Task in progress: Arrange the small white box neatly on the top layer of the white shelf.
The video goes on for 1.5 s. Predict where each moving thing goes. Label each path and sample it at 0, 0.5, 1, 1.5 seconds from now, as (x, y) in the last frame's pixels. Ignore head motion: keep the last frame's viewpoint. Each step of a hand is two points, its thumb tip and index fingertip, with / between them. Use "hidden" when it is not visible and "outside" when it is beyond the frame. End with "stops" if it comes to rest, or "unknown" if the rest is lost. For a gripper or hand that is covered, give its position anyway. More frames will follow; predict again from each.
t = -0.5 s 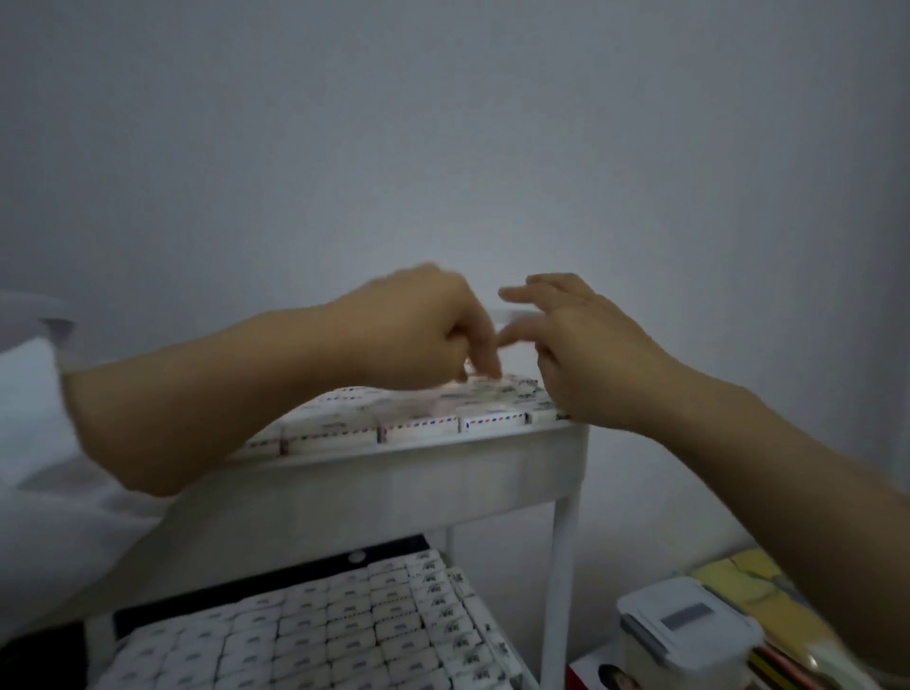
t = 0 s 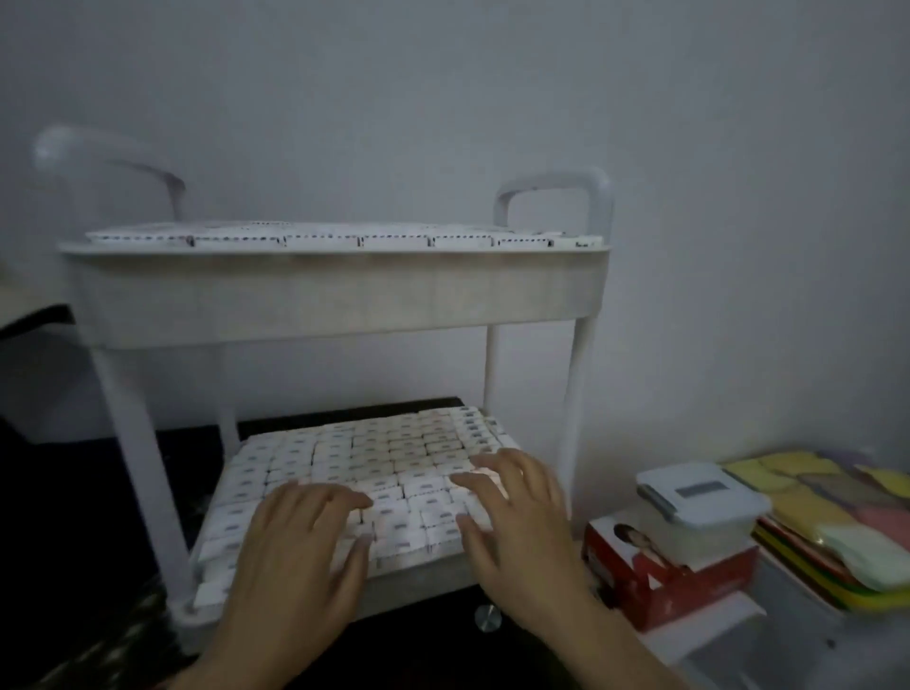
white two-tier shelf filled with small boxes: (363, 377) (370, 356) (365, 325) (369, 327)
left hand: (369, 538)/(371, 509) (360, 531)/(329, 460) (355, 460)/(334, 409) (347, 458)/(334, 412)
right hand: (460, 515)/(452, 474) (418, 523)/(442, 452) (405, 451)/(422, 404) (413, 454)/(419, 398)

